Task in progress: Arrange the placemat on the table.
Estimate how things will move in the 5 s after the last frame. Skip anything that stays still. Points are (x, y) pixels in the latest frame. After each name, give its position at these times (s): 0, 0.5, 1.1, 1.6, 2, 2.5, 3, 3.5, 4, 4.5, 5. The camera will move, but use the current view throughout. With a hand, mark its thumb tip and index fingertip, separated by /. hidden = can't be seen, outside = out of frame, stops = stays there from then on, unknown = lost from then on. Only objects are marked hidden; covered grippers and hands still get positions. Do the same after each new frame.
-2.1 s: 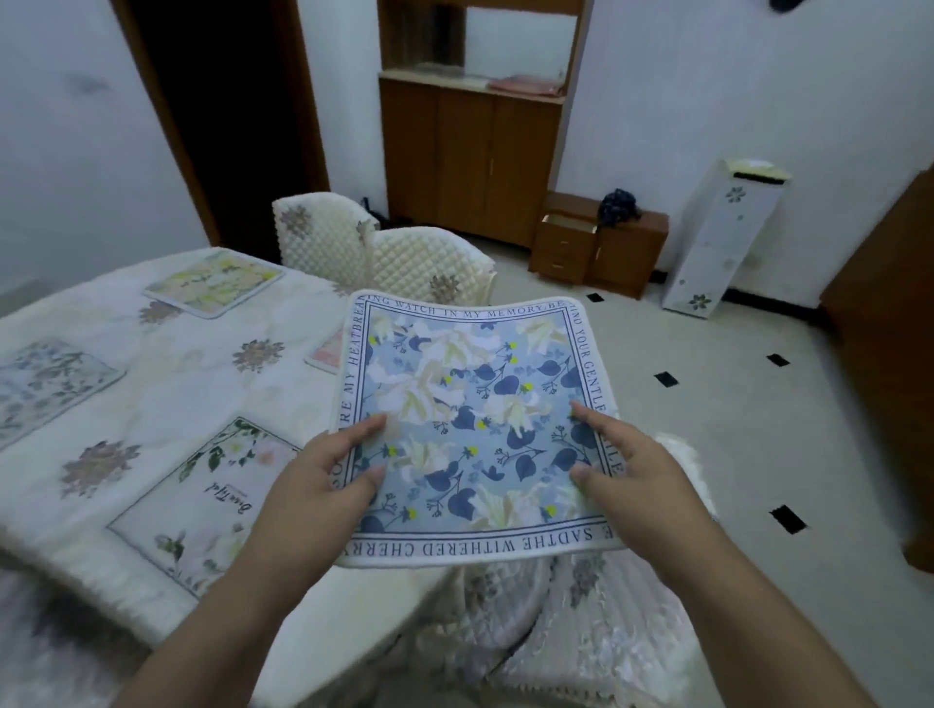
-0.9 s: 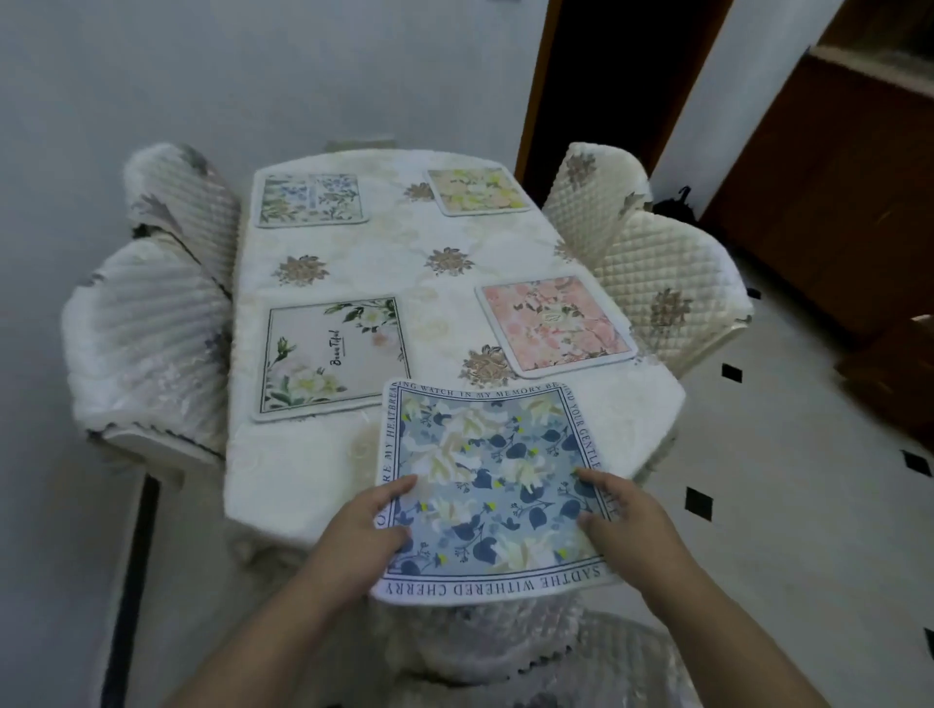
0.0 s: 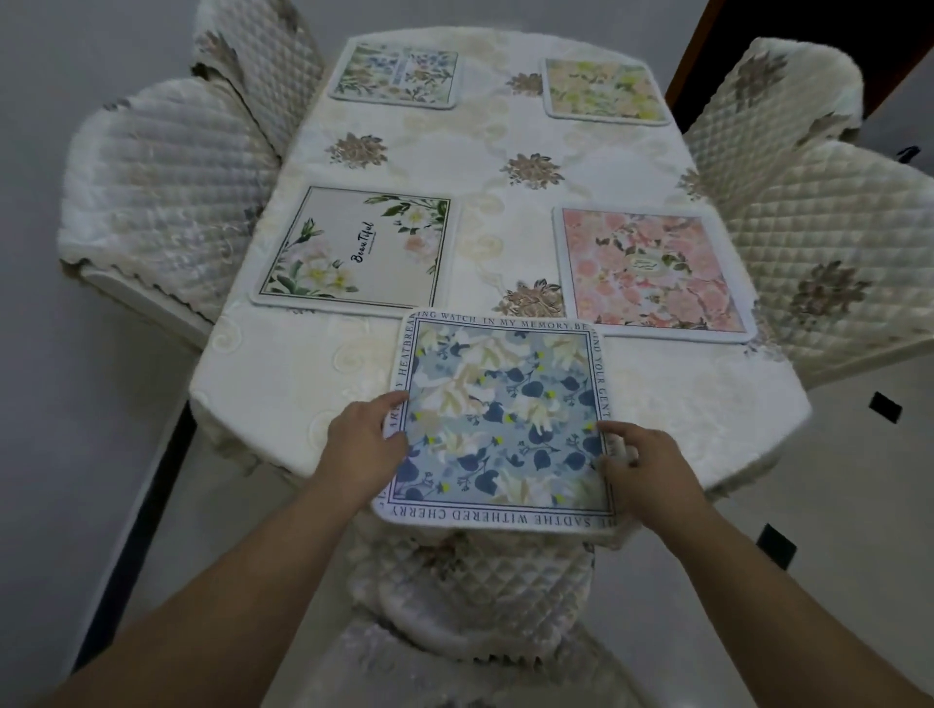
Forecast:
left hand: (402, 437)/(400, 397) (409, 351)/(392, 328) (415, 332)/(394, 299) (426, 361)/(414, 326) (422, 357)/(423, 334) (459, 352)/(448, 314) (456, 362)/(443, 320) (451, 368)/(431, 325) (447, 371)/(421, 329) (481, 474)/(465, 410) (400, 503)/(395, 445)
right hand: (600, 453)/(597, 426) (573, 354)/(594, 331) (575, 360)/(591, 325) (568, 336)/(592, 314) (597, 331)/(580, 326) (523, 340)/(543, 307) (523, 351)/(552, 315) (546, 353)/(592, 326) (537, 350)/(574, 319) (519, 462)/(551, 417) (525, 517)/(560, 455)

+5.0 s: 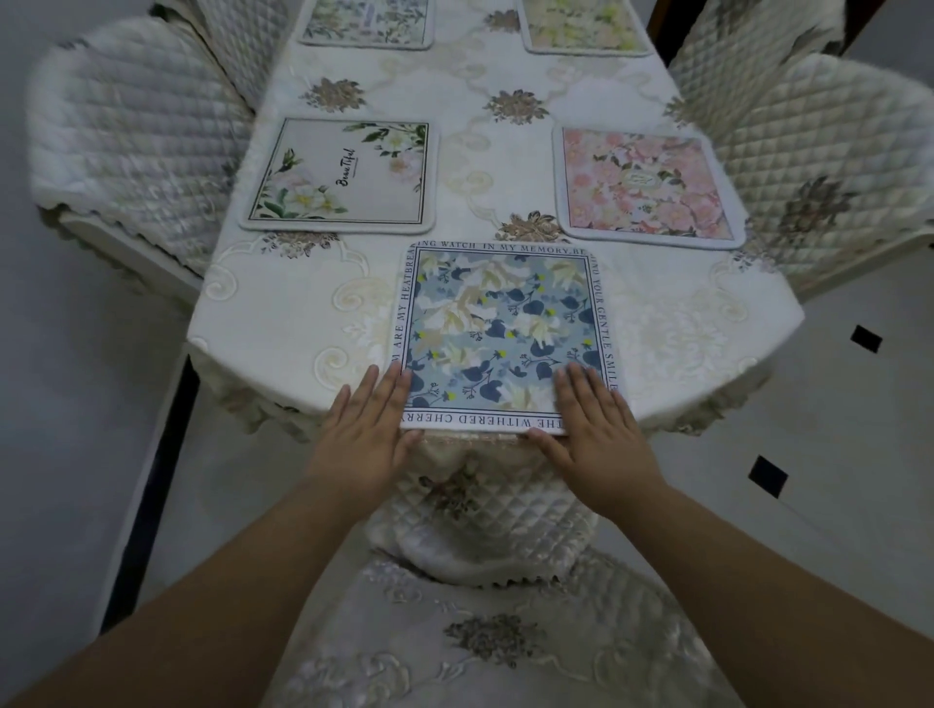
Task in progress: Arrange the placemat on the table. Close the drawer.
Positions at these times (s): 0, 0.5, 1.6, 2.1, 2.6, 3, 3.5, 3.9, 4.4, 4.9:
blue floral placemat: (504, 333) (524, 342) (524, 342) (524, 342) (524, 342) hidden hidden hidden hidden hidden
left hand: (415, 428)/(403, 375) (457, 379)/(429, 324) unknown
right hand: (538, 429)/(567, 369) (569, 308)/(603, 263) unknown

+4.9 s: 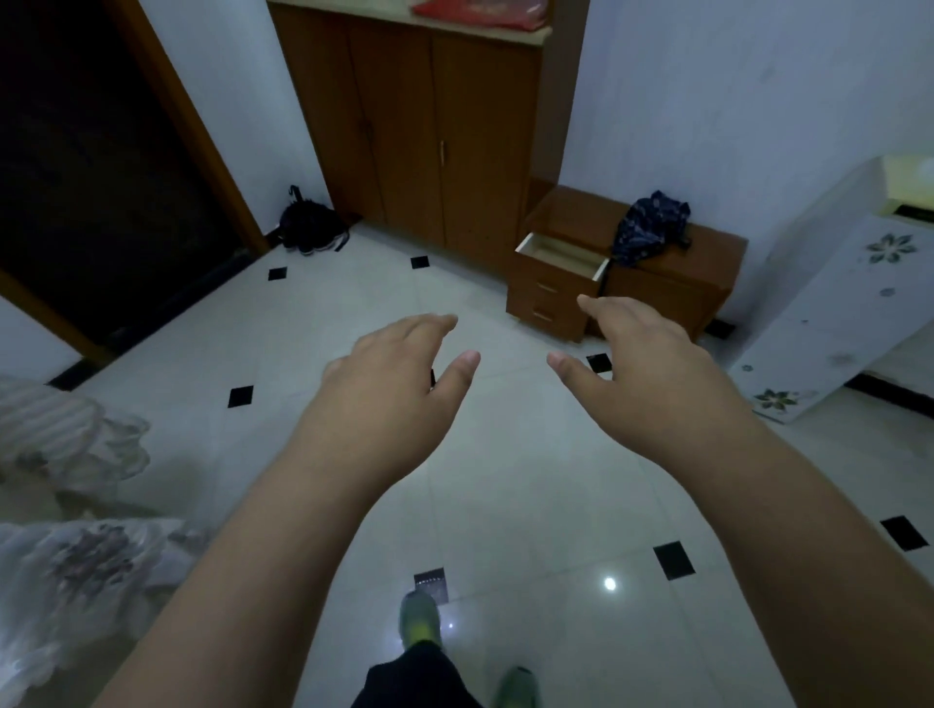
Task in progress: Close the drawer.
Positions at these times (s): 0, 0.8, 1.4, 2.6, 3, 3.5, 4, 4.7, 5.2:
wooden drawer with metal handle: (547, 286) (547, 286) (547, 286) (547, 286) (547, 286) (547, 286) (555, 277) (560, 270) (564, 264)
left hand: (472, 345)/(454, 304) (486, 148)/(485, 142) (536, 100)/(532, 97) (553, 150)/(549, 149) (551, 217)/(548, 211) (548, 259)/(545, 248) (550, 256)/(549, 243) (542, 270)/(540, 255) (545, 263)/(543, 249)
right hand: (551, 347)/(581, 287) (520, 167)/(552, 145) (563, 117)/(584, 105) (577, 170)/(598, 165) (571, 228)/(586, 224) (562, 265)/(581, 257) (565, 266)/(586, 250) (560, 271)/(581, 265) (561, 272)/(586, 261)

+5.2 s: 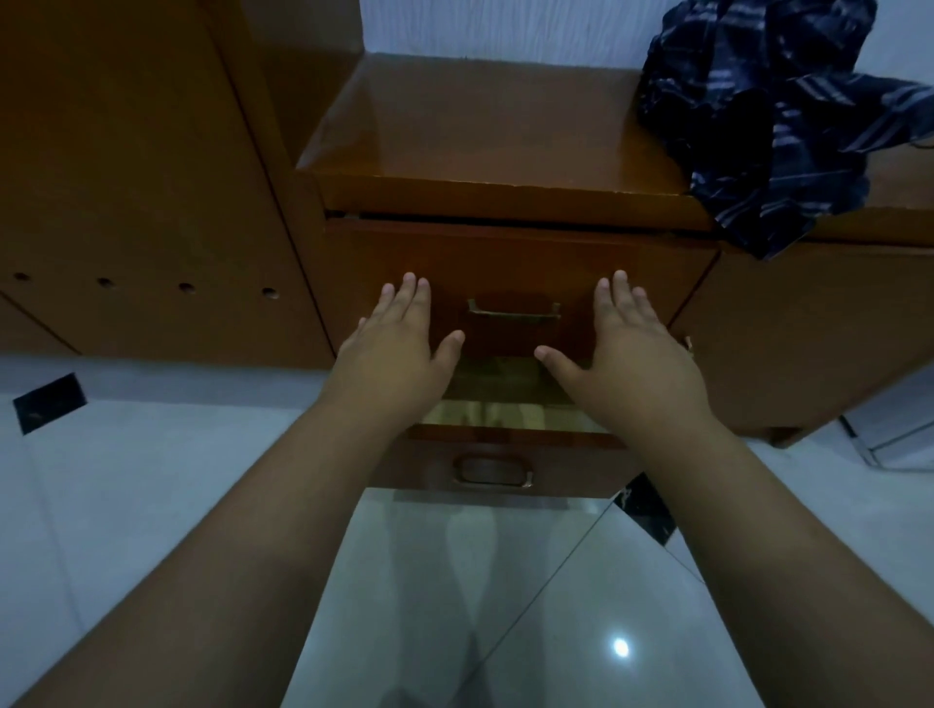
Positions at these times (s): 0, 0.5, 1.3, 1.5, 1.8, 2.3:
wooden drawer with metal handle: (492, 469) (492, 469) (492, 469) (494, 470) (493, 459) (494, 413)
left hand: (457, 328)/(420, 270) (462, 325)/(426, 263) (438, 474)/(423, 424) (434, 482)/(427, 432) (434, 482)/(419, 429) (447, 435)/(426, 388)
right hand: (539, 344)/(608, 268) (550, 335)/(607, 266) (577, 470)/(577, 462) (581, 481)/(578, 463) (576, 484)/(574, 452) (542, 432)/(564, 393)

